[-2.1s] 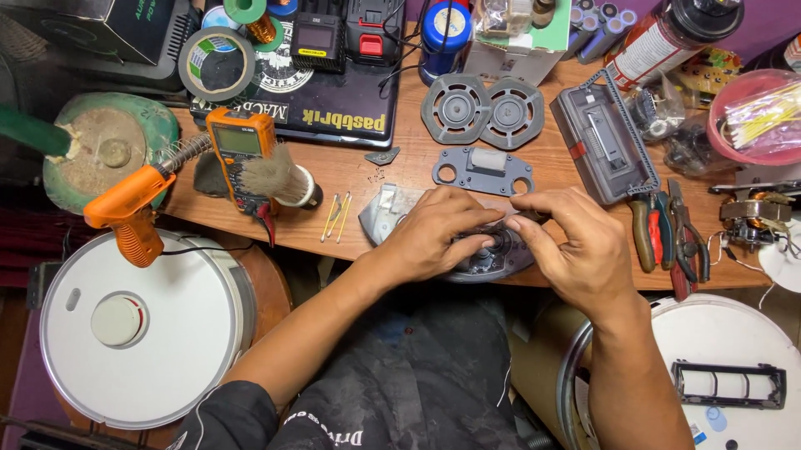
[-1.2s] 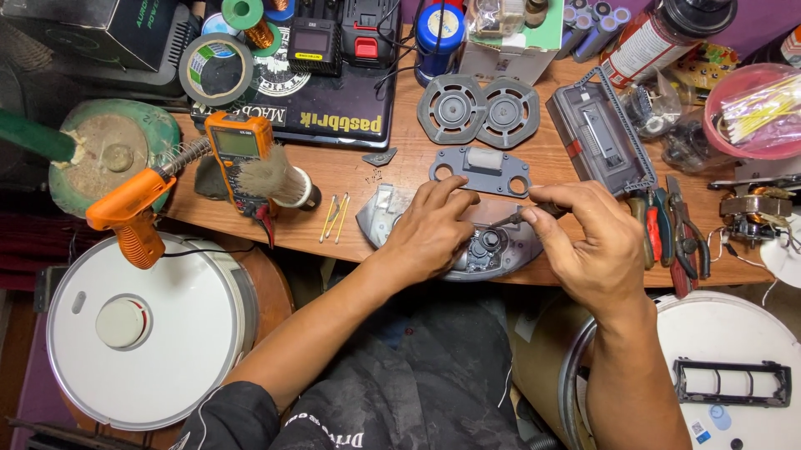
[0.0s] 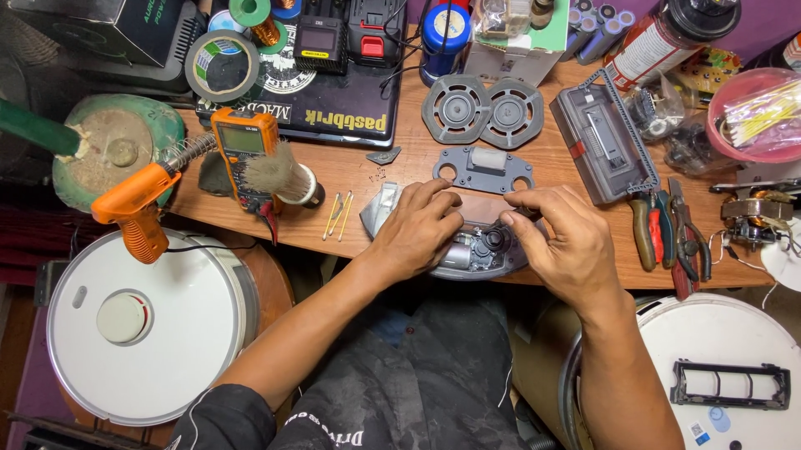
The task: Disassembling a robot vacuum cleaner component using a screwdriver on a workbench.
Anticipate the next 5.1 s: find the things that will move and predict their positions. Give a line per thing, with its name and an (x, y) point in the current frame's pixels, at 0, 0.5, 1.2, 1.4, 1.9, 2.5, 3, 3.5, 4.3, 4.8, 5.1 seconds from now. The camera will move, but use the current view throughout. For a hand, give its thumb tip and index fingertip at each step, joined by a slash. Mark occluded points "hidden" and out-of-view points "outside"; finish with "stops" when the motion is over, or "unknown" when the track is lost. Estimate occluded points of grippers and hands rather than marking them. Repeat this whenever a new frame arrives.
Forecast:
screwdriver with brass end cap: (517, 214) (515, 215) (497, 222) (495, 223) (507, 220) (505, 215) (510, 210) (504, 215) (526, 216) (536, 236) (536, 241)
left hand: (457, 232)/(460, 221) (456, 235)/(459, 222) (495, 235)/(498, 227) (495, 233)/(494, 231) (503, 226)/(500, 223) (503, 225)/(500, 220) (503, 227)/(501, 215) (507, 235)/(506, 211) (513, 231)/(527, 214) (517, 258)/(525, 247) (515, 259)/(523, 247)
right hand: (504, 207)/(503, 194) (503, 212)/(503, 199) (493, 226)/(490, 219) (500, 222)/(485, 209) (497, 220)/(500, 198) (489, 224)/(491, 183) (499, 215)/(499, 186) (505, 218)/(497, 190) (524, 215)/(526, 189) (527, 239)/(529, 221) (525, 242)/(525, 223)

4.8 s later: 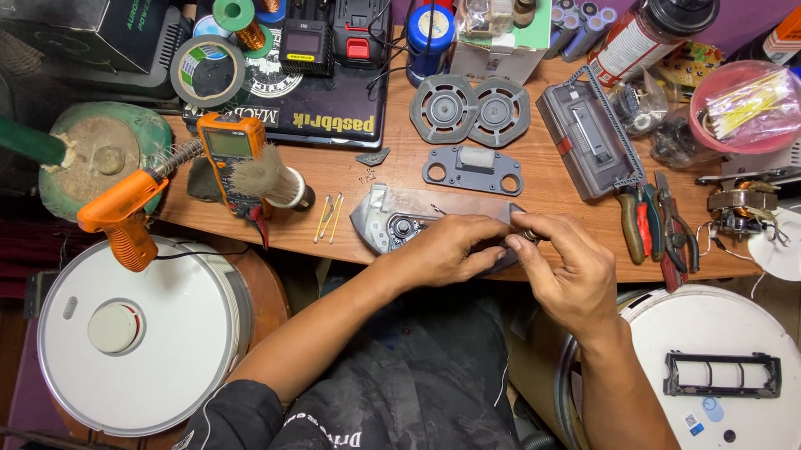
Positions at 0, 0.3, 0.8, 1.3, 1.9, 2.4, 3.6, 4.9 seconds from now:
screwdriver with brass end cap: (521, 233) (520, 237) (511, 245) (509, 237) (506, 227) (501, 230) (506, 239) (507, 238)
left hand: (504, 255)/(512, 243) (502, 256)/(510, 244) (497, 258)/(509, 246) (499, 252)/(499, 244) (501, 245)/(505, 240) (508, 253)/(490, 237) (500, 253)/(501, 248) (498, 256)/(501, 246)
right hand: (512, 235)/(513, 218) (510, 239)/(509, 220) (508, 245)/(505, 229) (505, 249)/(502, 232) (505, 245)/(501, 213) (503, 242)/(507, 218) stops

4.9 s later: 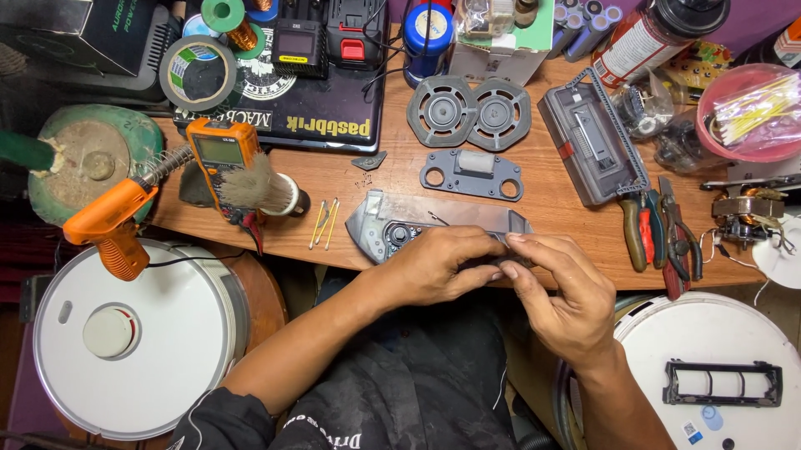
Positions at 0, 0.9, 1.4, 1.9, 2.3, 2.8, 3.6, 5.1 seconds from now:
left hand: (499, 273)/(503, 261) (489, 270)/(484, 267) (485, 274)/(481, 270) (483, 275)/(481, 270) (479, 277)/(481, 272) (480, 274)/(492, 262) (482, 263)/(480, 255) (479, 273)/(474, 261)
right hand: (509, 264)/(511, 242) (489, 260)/(485, 241) (490, 264)/(486, 247) (490, 266)/(485, 249) (483, 281)/(486, 251) (481, 273)/(494, 261) (492, 251)/(485, 243) (488, 264)/(477, 250)

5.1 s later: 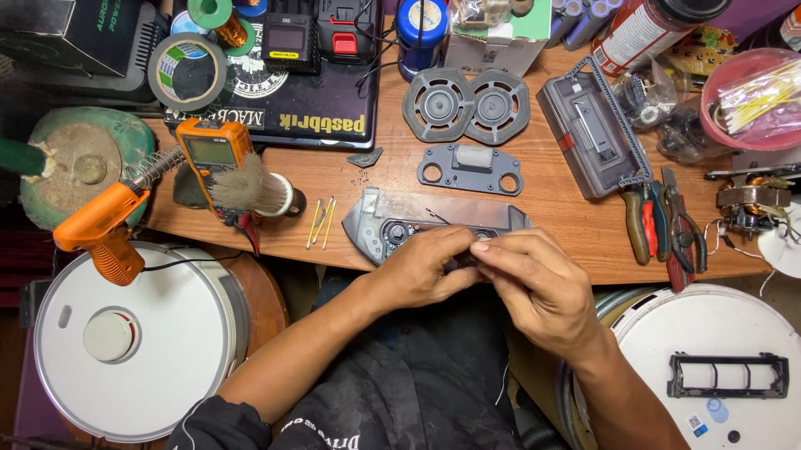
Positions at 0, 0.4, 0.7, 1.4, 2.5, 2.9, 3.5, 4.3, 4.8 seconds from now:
screwdriver with brass end cap: hidden (488, 258) (479, 254) (415, 239) hidden hidden hidden hidden hidden
left hand: (477, 273)/(472, 261) (484, 272)/(488, 259) (480, 268)/(480, 258) (412, 259)/(425, 242) (408, 264)/(415, 258) (413, 290)/(423, 233) (407, 270)/(416, 191) (416, 258)/(422, 252) (430, 280)/(424, 203)
right hand: (486, 265)/(474, 251) (492, 262)/(480, 237) (482, 262)/(483, 240) (417, 246)/(417, 226) (402, 256)/(400, 239) (393, 266)/(388, 258) (401, 244)/(396, 232) (410, 257)/(391, 253) (410, 252)/(396, 230)

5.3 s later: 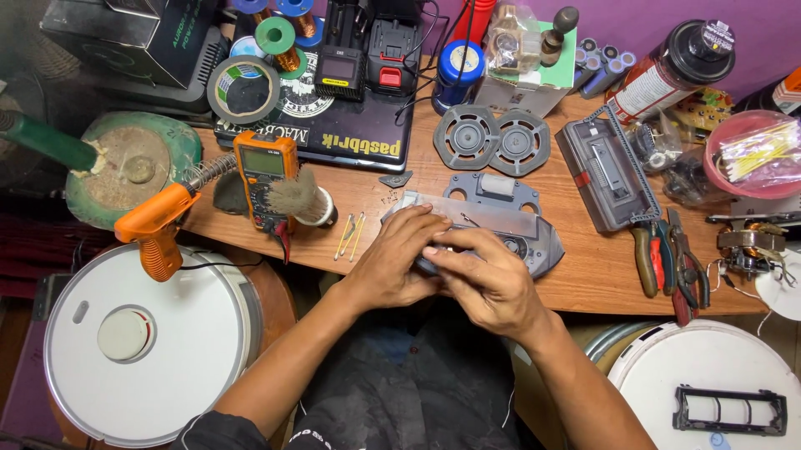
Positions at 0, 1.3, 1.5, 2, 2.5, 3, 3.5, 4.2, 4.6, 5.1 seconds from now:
screwdriver with brass end cap: hidden (447, 254) (453, 247) (456, 254) (485, 237) (561, 238) (527, 259) (526, 262) (518, 260) (517, 241)
left hand: (444, 281)/(449, 227) (445, 265)/(439, 261) (452, 261)/(448, 258) (451, 264)/(448, 257) (422, 235)/(430, 221) (431, 240)/(435, 225) stops
right hand: (443, 267)/(427, 255) (439, 264)/(431, 237) (450, 256)/(441, 221) (453, 255)/(443, 224) (484, 246)/(493, 208) (567, 237)/(569, 207) (483, 258)/(482, 255) (482, 267)/(486, 266) (473, 271)/(490, 268) (496, 245)/(496, 247)

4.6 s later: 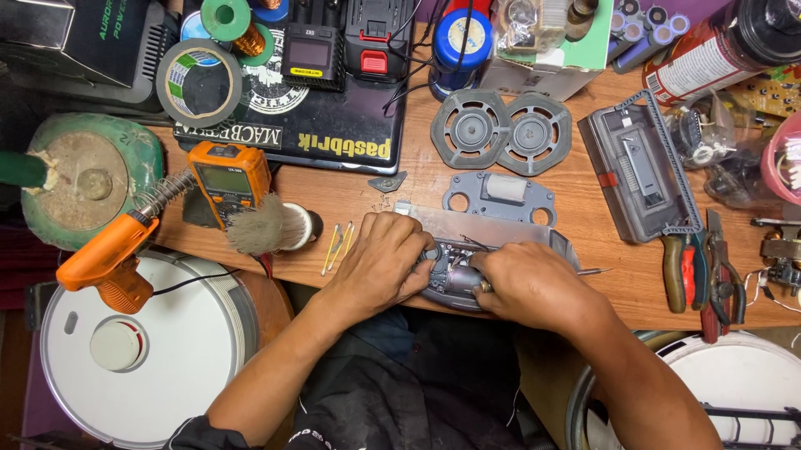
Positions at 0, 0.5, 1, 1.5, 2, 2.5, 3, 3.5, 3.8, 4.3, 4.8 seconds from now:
screwdriver with brass end cap: (528, 281) (528, 265) (575, 281) (561, 277) (563, 275) (563, 275) (558, 273) (573, 294) (554, 295) (546, 291) (543, 300)
right hand: (475, 293)/(495, 287) (502, 271)/(503, 269) (524, 283)/(528, 272) (522, 275)/(526, 266) (521, 273)/(524, 263) (519, 271)/(524, 261) (522, 274)/(525, 254) (574, 300)/(576, 277) (556, 303)/(556, 283) (551, 300)/(548, 279) (544, 317)/(542, 288)

